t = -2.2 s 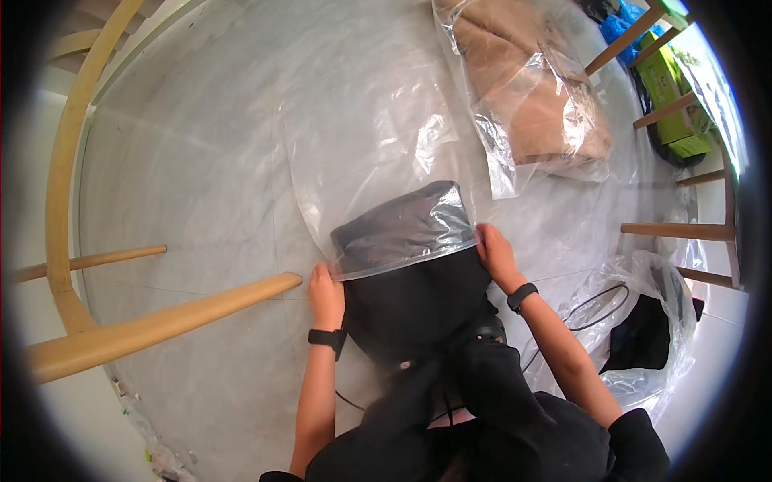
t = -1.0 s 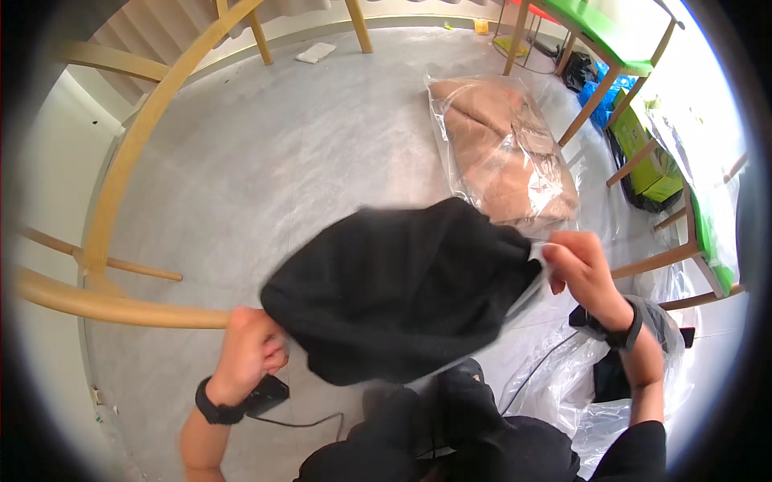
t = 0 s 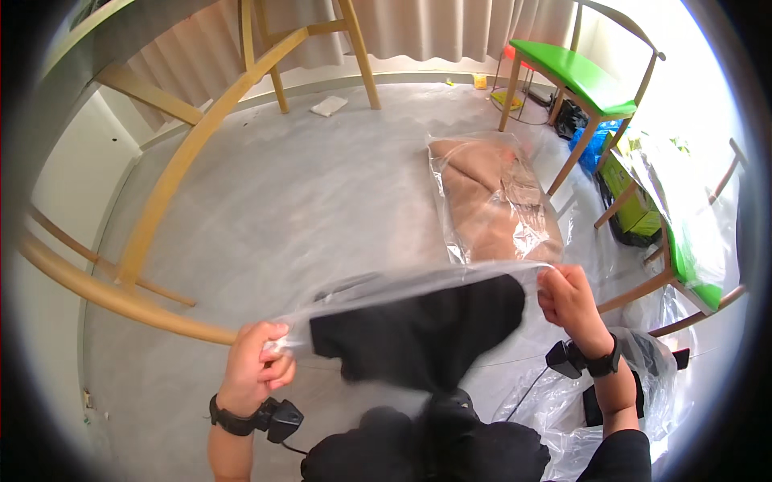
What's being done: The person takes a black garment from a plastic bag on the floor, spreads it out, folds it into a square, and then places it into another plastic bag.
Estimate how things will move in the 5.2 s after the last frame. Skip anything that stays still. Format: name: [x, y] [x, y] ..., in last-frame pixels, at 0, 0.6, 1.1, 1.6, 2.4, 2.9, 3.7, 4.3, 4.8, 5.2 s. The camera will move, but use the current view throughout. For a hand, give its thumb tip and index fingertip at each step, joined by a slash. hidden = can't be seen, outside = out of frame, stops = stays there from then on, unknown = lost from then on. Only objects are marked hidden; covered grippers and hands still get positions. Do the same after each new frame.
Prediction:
folded black garment: [416, 328] [425, 322] [505, 106] [517, 187] [532, 197] stops
clear zip bag: [410, 307] [425, 336] [506, 91] [518, 205] [527, 216] stops
large crumpled clear plastic bag: [585, 398] [585, 398] [585, 398] [585, 398] [585, 398] [600, 413] [654, 385] [622, 351] [564, 387] [578, 353]
black coat with teal lining: [621, 392] [621, 392] [621, 392] [621, 392] [621, 392] [621, 392] [651, 404] [580, 381] [508, 373] [526, 373]
left hand: [287, 328]/[270, 354] [247, 344]/[222, 368] [403, 16]/[394, 44] [464, 254]/[461, 252] [449, 278]/[430, 290] [441, 285]/[426, 293] [535, 345]/[550, 324] [536, 384]/[553, 387] [397, 218]/[391, 227] [478, 306]/[483, 285]
right hand: [542, 272]/[547, 297] [593, 282]/[610, 305] [625, 54]/[623, 74] [577, 244]/[579, 251] [555, 426]/[557, 422] [628, 410]/[654, 397] unknown

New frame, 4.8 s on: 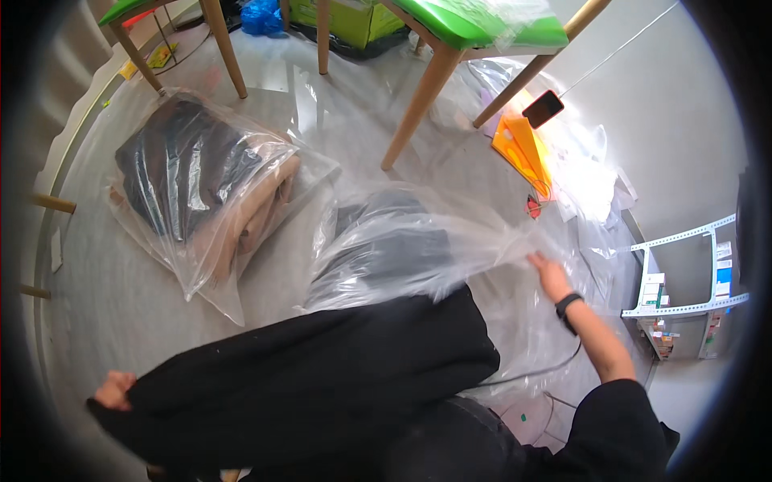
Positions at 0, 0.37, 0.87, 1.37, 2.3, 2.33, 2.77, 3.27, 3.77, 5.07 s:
large crumpled clear plastic bag: [440, 247] [401, 251] [393, 228] [438, 235] [528, 277] [528, 278] [512, 276] [583, 320] [637, 306] hidden
black coat with teal lining: [344, 361] [361, 341] [381, 320] [344, 349] [363, 319] [360, 321] [346, 333] [380, 284] [316, 322] [251, 387]
left hand: [114, 382]/[122, 392] [233, 360]/[216, 332] [323, 366]/[317, 353] [237, 415]/[232, 408] [370, 281]/[353, 234] [366, 289]/[354, 249] [295, 370]/[292, 342] [158, 403]/[141, 386] [147, 402]/[129, 388] [306, 441]/[289, 438]
right hand: [545, 272]/[531, 255] [467, 289]/[447, 239] [383, 208]/[363, 205] [493, 208]/[494, 211] [411, 209]/[431, 187] [415, 213]/[433, 195] [510, 204]/[508, 205] [654, 252]/[654, 255] [737, 275]/[737, 282] [157, 336]/[139, 287]

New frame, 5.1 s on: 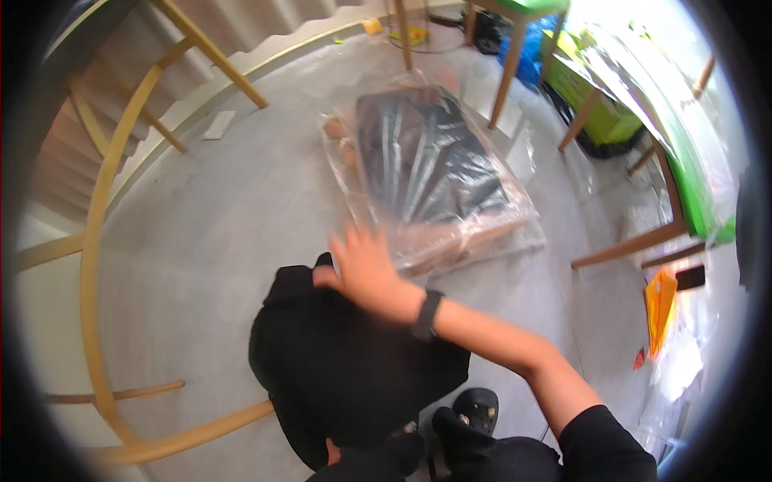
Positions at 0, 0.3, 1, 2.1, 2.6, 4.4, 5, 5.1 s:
folded black garment: [422, 157] [422, 157] [531, 164] [605, 177] stops
clear zip bag: [432, 175] [432, 175] [537, 179] [602, 187] stops
tan garment in clear bag: [416, 211] [416, 211] [463, 181] [566, 197] [559, 217] stops
black coat with teal lining: [350, 361] [354, 342] [374, 344] [379, 343] [347, 339] [389, 301] [378, 294] [376, 297]
left hand: [356, 431]/[338, 417] [363, 429]/[348, 417] [357, 430]/[348, 419] [355, 427]/[343, 416] [299, 407]/[286, 394] [325, 413]/[314, 391] outside outside
right hand: [330, 281]/[343, 230] [380, 220]/[387, 164] [547, 198]/[541, 185] [558, 228]/[556, 223] [429, 300]/[420, 267] [487, 363]/[515, 325] [492, 356]/[511, 320] [478, 356]/[490, 320]

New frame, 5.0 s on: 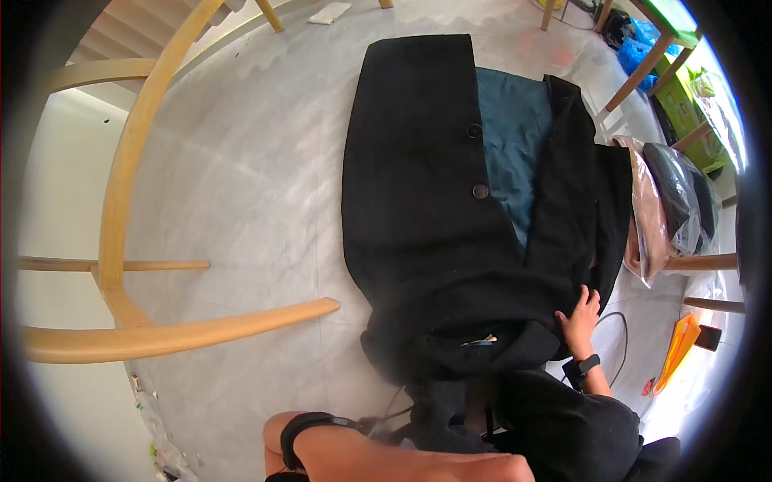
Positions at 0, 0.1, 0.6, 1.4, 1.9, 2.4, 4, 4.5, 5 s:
black coat with teal lining: [470, 217] [470, 218] [481, 202] [503, 182] hidden [514, 182] [524, 235] [493, 216] [487, 212]
left hand: outside outside [460, 297]/[457, 260] [403, 237]/[404, 219] unknown
right hand: [560, 315]/[589, 284] [549, 310]/[575, 276] [554, 247]/[494, 219] [592, 232]/[590, 226] unknown

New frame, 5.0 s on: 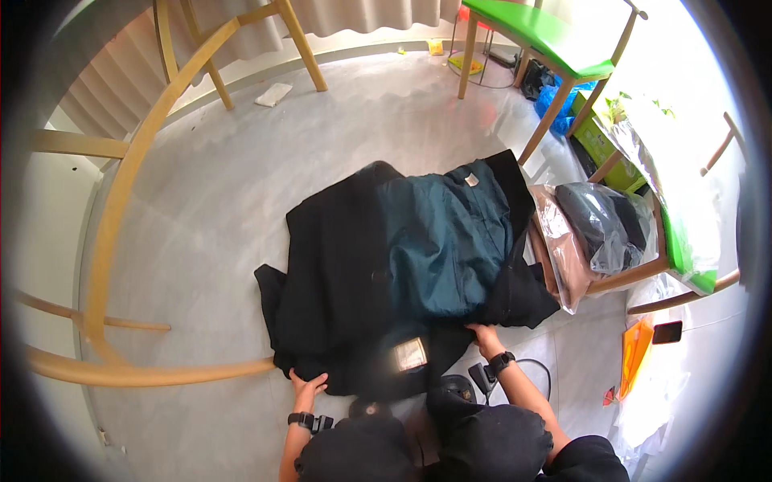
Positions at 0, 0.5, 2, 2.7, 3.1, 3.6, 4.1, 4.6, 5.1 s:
black coat with teal lining: [398, 277] [408, 307] [399, 312] [413, 319] [409, 324] [400, 278] [406, 293] [392, 254] [401, 256]
left hand: [315, 378]/[294, 366] [300, 446]/[293, 444] [405, 389]/[412, 381] [358, 281]/[348, 252] [347, 263]/[347, 259] [208, 237]/[203, 228] [212, 240]/[210, 224] [293, 170]/[272, 158] [365, 195]/[349, 173]
right hand: [470, 320]/[469, 321] [511, 402]/[506, 412] [420, 271]/[420, 251] [456, 358]/[449, 328] [498, 203]/[498, 235] [571, 213]/[569, 202] [599, 209]/[594, 201] [498, 137]/[499, 138] [453, 199]/[470, 181]

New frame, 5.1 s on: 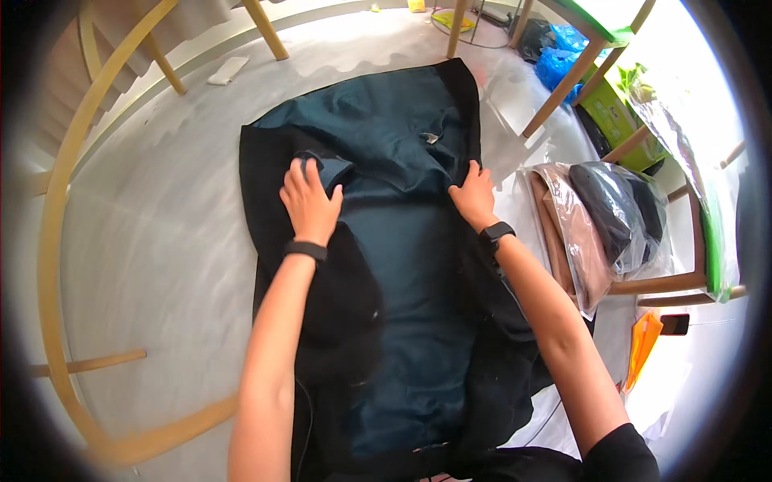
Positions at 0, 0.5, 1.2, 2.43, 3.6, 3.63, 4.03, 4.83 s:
black coat with teal lining: [392, 271] [411, 246] [371, 292] [370, 251] [367, 261] [368, 260] [372, 275] [342, 277]
left hand: [339, 188]/[313, 162] [325, 65]/[344, 82] [302, 363]/[285, 333] [337, 326]/[331, 304] [259, 402]/[243, 394] [260, 405]/[245, 399] [251, 410]/[291, 395] [254, 394]/[264, 396]
right hand: [454, 186]/[475, 161] [468, 203]/[476, 183] [403, 301]/[387, 253] [454, 295]/[461, 275] [538, 348]/[528, 355] [542, 344]/[530, 347] [600, 304]/[605, 290] [411, 361]/[383, 342]

